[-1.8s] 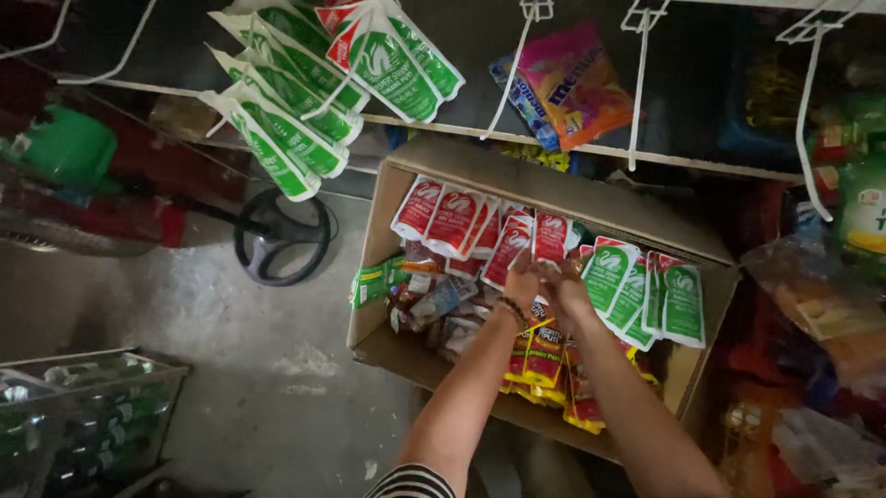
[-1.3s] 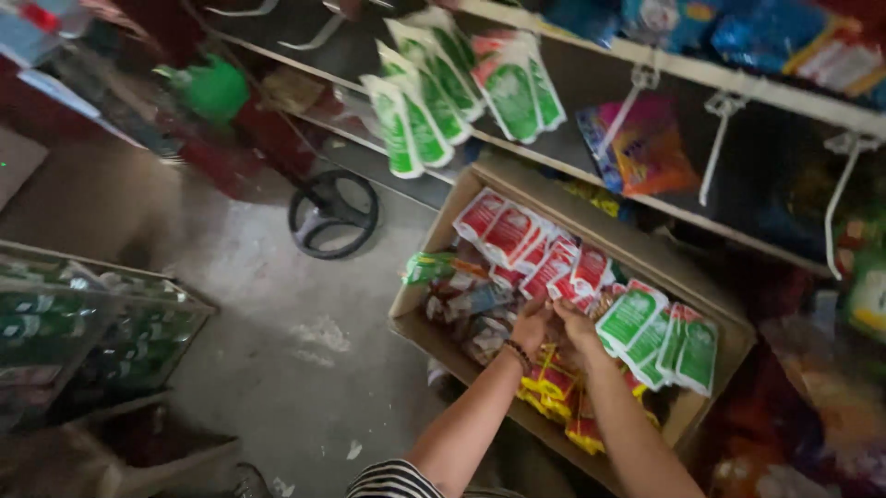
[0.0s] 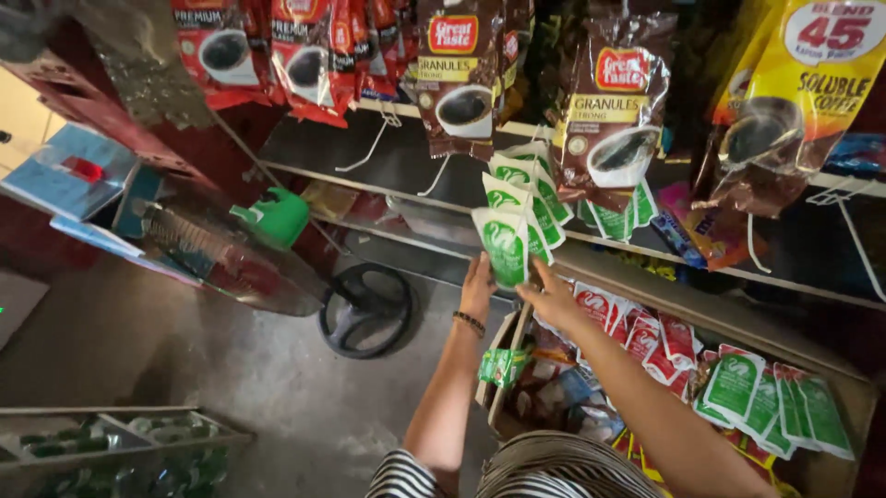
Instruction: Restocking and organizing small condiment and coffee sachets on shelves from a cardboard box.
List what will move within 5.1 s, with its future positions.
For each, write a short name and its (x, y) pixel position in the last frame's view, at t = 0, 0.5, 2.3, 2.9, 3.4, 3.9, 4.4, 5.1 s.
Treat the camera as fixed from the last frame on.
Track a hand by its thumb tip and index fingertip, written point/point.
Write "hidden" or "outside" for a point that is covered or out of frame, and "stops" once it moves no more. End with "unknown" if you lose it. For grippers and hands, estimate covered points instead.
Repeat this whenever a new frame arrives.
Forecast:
green and white vinegar pouch: (504, 249) (510, 283) (653, 322) (670, 327) stops
green and white vinegar pouch: (523, 219) (523, 219) (523, 219) (523, 219) (523, 219) (542, 223) (533, 238) (517, 268)
left hand: (484, 254)/(494, 253) (507, 296)/(512, 276) (648, 337)/(633, 324) (639, 385)/(637, 383) (571, 315)/(568, 307) (531, 238)/(517, 228) (524, 251)/(525, 246) (508, 283)/(507, 269)
right hand: (518, 286)/(535, 255) (501, 323)/(527, 283) (706, 481)/(706, 457) (676, 410)/(668, 383) (598, 338)/(616, 286) (550, 262)/(583, 213) (530, 269)/(549, 238) (511, 310)/(526, 258)

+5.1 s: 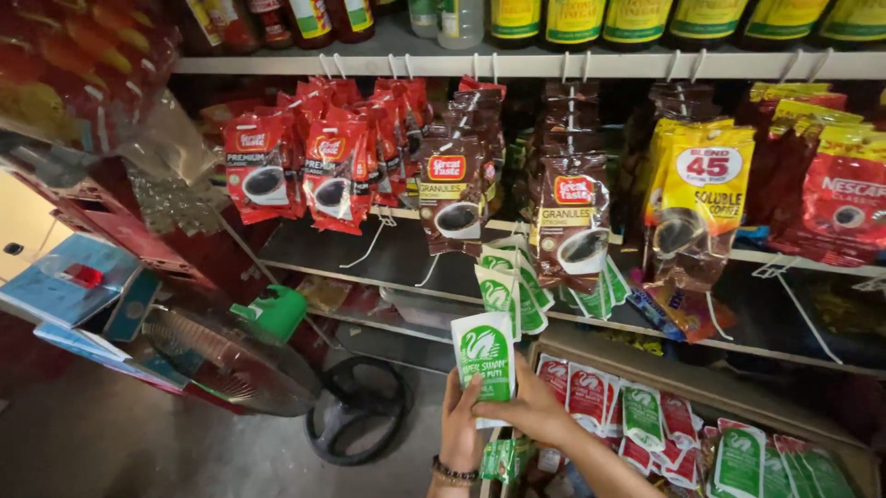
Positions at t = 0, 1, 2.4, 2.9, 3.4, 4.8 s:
green and white vinegar pouch: (486, 362) (645, 466) hidden hidden hidden (639, 390)
green and white vinegar pouch: (498, 297) (498, 297) (498, 297) (498, 297) (519, 282) (545, 379)
left hand: (476, 379)/(475, 364) (644, 480)/(646, 470) (612, 410)/(607, 398) (524, 326)/(520, 323) (503, 278)/(503, 274) (532, 382)/(533, 389)
right hand: (479, 408)/(490, 355) (649, 493)/(642, 476) (634, 408)/(631, 392) (558, 326)/(554, 300) (530, 307)/(535, 280) (547, 411)/(557, 384)

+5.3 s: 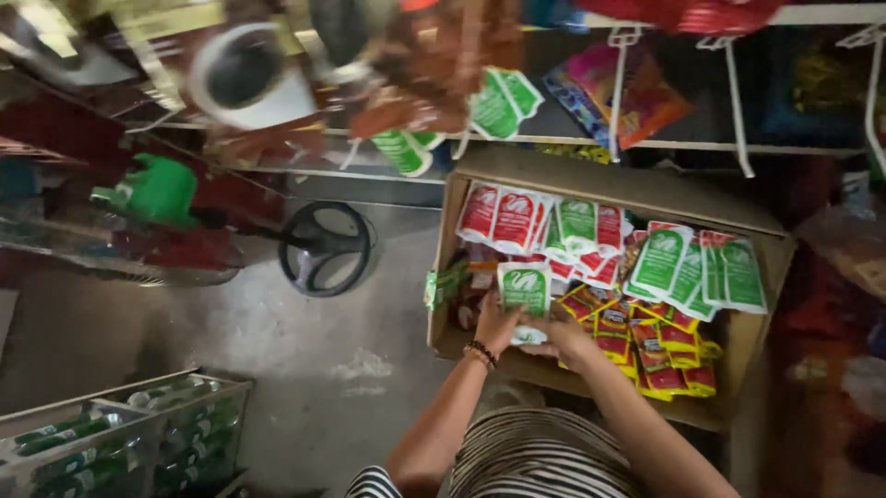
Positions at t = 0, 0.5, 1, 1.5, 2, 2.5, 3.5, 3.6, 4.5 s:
green and white vinegar pouch: (525, 297) (601, 266) (638, 233) stops
green and white vinegar pouch: (403, 152) (403, 152) (403, 152) (403, 152) (403, 152) (394, 124) (334, 257) (337, 265) (561, 263)
left hand: (524, 305)/(507, 294) (601, 276)/(576, 261) (607, 288)/(601, 288) (547, 249)/(549, 242) (449, 178)/(440, 169) (404, 139)/(398, 132) (362, 245)/(376, 233) (364, 251)/(378, 239) (566, 274)/(557, 268)
right hand: (528, 318)/(530, 302) (618, 282)/(609, 280) (615, 292)/(603, 290) (558, 251)/(550, 251) (455, 181)/(459, 163) (423, 166)/(432, 135) (377, 289)/(393, 244) (381, 295)/(396, 252) (569, 285)/(581, 284)

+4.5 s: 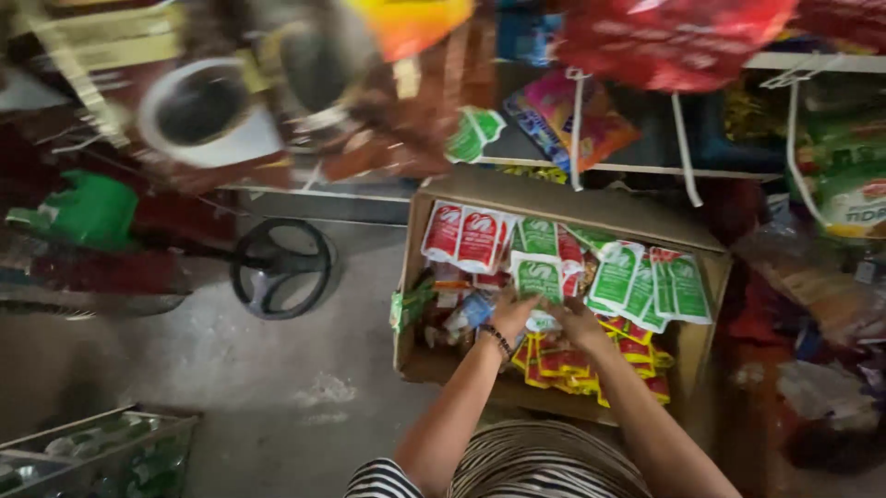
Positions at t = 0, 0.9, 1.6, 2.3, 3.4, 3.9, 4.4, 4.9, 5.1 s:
green and white vinegar pouch: (537, 285) (563, 247) hidden hidden hidden hidden hidden hidden hidden
green and white vinegar pouch: (374, 125) (374, 125) (374, 125) (392, 114) (332, 233) (455, 276) (523, 241) (515, 235) (513, 236)
left hand: (540, 295)/(531, 287) (546, 268)/(535, 259) (473, 203)/(475, 197) (389, 121)/(385, 113) (336, 269)/(340, 256) (468, 283)/(458, 270) (532, 251)/(512, 231) (525, 243)/(509, 238) (506, 244)/(498, 233)
right hand: (543, 305)/(553, 304) (566, 288)/(559, 276) (496, 211)/(494, 193) (413, 160)/(424, 126) (317, 294)/(344, 223) (459, 316)/(469, 276) (537, 281)/(534, 260) (540, 272)/(542, 258) (522, 260)/(523, 244)

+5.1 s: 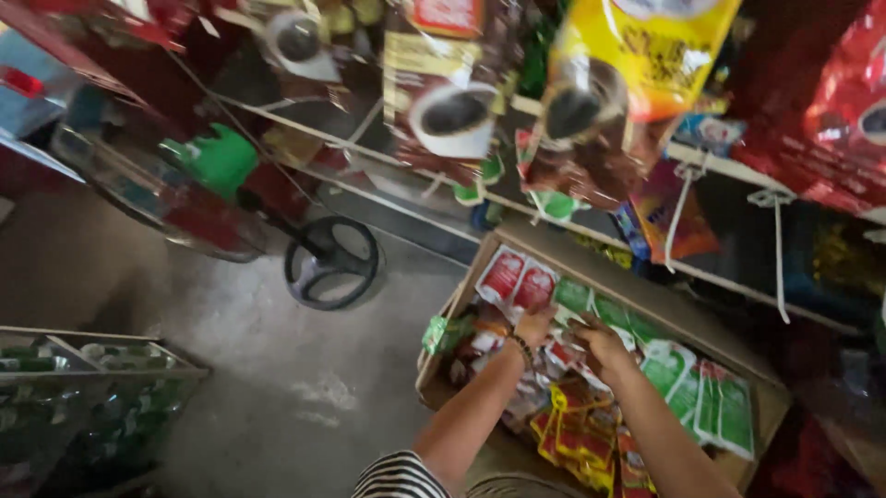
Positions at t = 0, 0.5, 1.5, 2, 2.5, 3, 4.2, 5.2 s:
green and white vinegar pouch: hidden (487, 140) (485, 149) (461, 197) (456, 231) (549, 307) (659, 288) hidden
left hand: (561, 302)/(555, 290) (490, 197)/(491, 195) (471, 146)/(478, 148) (448, 194)/(460, 185) (450, 235)/(455, 218) (554, 308)/(553, 303) (635, 294)/(625, 285) (515, 148)/(506, 137)
right hand: (575, 323)/(578, 308) (518, 224)/(529, 198) (476, 171)/(495, 153) (463, 229)/(479, 202) (462, 273)/(476, 234) (555, 334)/(565, 312) (667, 313)/(661, 297) (526, 154)/(542, 131)

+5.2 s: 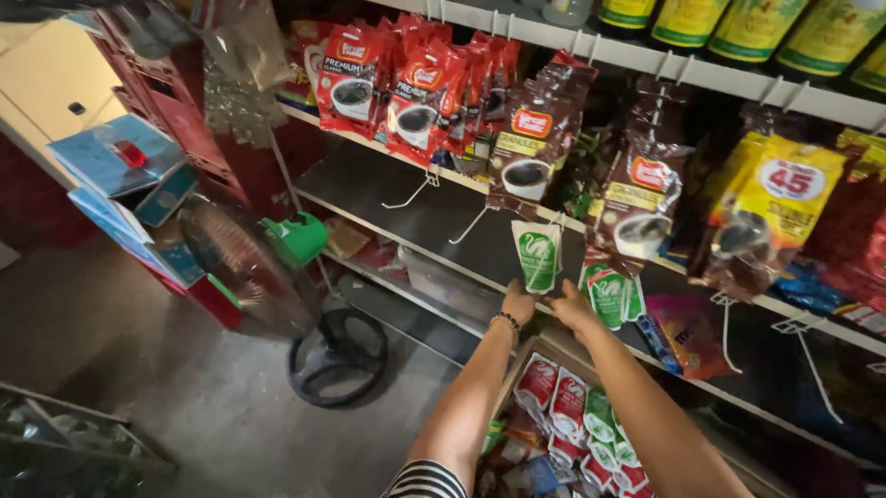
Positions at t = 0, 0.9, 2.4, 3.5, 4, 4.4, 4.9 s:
green and white vinegar pouch: (536, 257) (528, 281) (594, 474) (640, 439) hidden hidden hidden
left hand: (538, 291)/(529, 280) (519, 277)/(521, 282) (602, 473)/(583, 458) (651, 481)/(645, 467) (569, 398)/(575, 392) (540, 298)/(541, 296) (535, 257)/(529, 239)
right hand: (548, 298)/(562, 280) (521, 304)/(534, 289) (609, 496)/(596, 486) outside/(667, 490) (593, 404)/(585, 396) (549, 309)/(564, 290) (560, 290)/(583, 261)

